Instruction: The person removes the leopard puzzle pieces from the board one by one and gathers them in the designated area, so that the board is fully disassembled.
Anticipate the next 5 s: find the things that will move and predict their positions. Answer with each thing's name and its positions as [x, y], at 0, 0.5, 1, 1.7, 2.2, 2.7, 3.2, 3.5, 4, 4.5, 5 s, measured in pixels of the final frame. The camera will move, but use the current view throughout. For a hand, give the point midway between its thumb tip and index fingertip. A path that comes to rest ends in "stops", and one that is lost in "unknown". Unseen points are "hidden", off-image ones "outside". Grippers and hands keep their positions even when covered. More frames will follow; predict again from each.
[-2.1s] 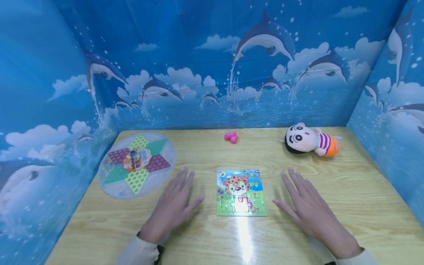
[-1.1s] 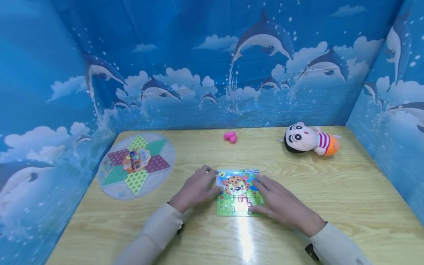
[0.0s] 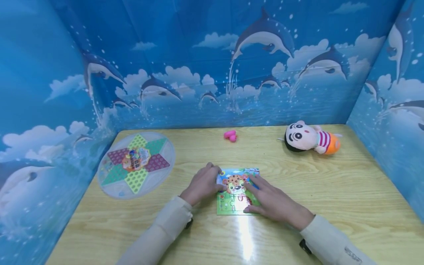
blue corner puzzle piece with leopard ear: [226, 177] [226, 177] [226, 177] [226, 177] [226, 176] [226, 176] [227, 176] [226, 176] [212, 176] [192, 177] [186, 176]
left hand: [223, 182] [223, 182] [223, 182] [223, 181] [223, 180] [222, 176] [223, 173] [222, 172] [207, 169] [186, 171] [180, 169]
right hand: [244, 196] [237, 201] [237, 201] unknown

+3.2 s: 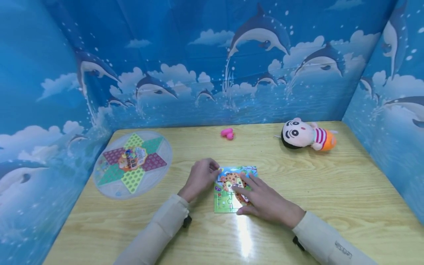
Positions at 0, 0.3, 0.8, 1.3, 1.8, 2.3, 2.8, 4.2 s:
leopard puzzle board: [238, 189] [238, 189] [238, 189] [238, 189] [238, 189] [240, 189] [248, 187] [248, 188]
blue corner puzzle piece with leopard ear: [224, 174] [223, 175] [209, 175] [189, 175] [183, 175] stops
puzzle piece with leopard cheek and flower: [223, 188] [223, 188] [223, 188] [223, 188] [223, 188] [223, 188] [223, 188] [235, 187]
left hand: [220, 171] [219, 170] [204, 167] [183, 169] [177, 168] [192, 170] [220, 180] [230, 187]

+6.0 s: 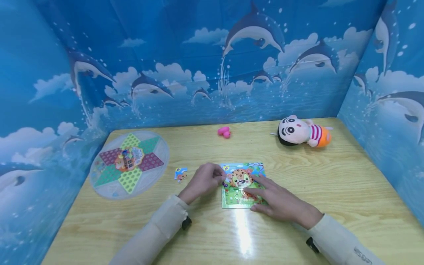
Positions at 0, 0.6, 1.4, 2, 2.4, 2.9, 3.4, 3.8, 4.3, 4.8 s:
puzzle piece with leopard cheek and flower: [233, 183] [229, 184] [194, 185] [178, 190] stops
left hand: [224, 179] [218, 178] [186, 180] [170, 184] [171, 185] [173, 184] [184, 181] [205, 185] [225, 194] [229, 198]

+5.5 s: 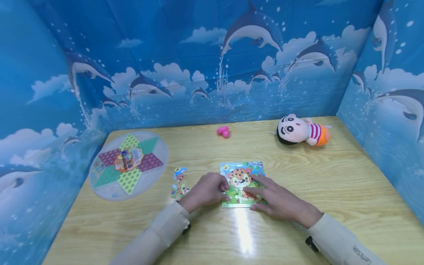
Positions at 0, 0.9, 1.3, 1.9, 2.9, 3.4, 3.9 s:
green grass corner puzzle piece: [232, 196] [227, 195] [209, 194] [185, 198] [175, 207] [177, 208] [173, 205]
left hand: [229, 196] [221, 191] [204, 190] [180, 194] [171, 201] [171, 202] [189, 185]

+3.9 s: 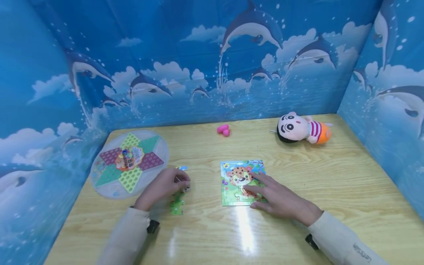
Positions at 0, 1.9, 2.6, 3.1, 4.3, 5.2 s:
puzzle piece with leopard forehead and sky: [243, 168] [243, 168] [242, 167] [241, 167] [222, 168] [198, 170]
left hand: [189, 184] [236, 174] [235, 174] [233, 169] [213, 167] [189, 170]

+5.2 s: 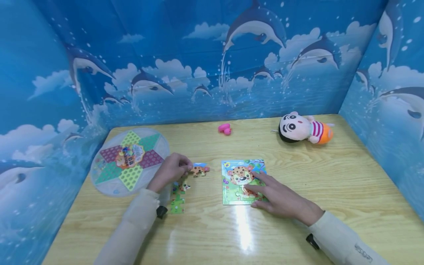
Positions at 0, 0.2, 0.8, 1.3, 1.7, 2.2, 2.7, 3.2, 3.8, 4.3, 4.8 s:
puzzle piece with leopard face: [244, 180] [244, 180] [244, 180] [244, 180] [244, 180] [244, 180] [244, 180] [246, 181] [245, 180] [227, 178] [208, 181]
left hand: [190, 169] [188, 169] [194, 168] [211, 168] [229, 176] [239, 177] [240, 177] [241, 176] [241, 174] [223, 171] [202, 175]

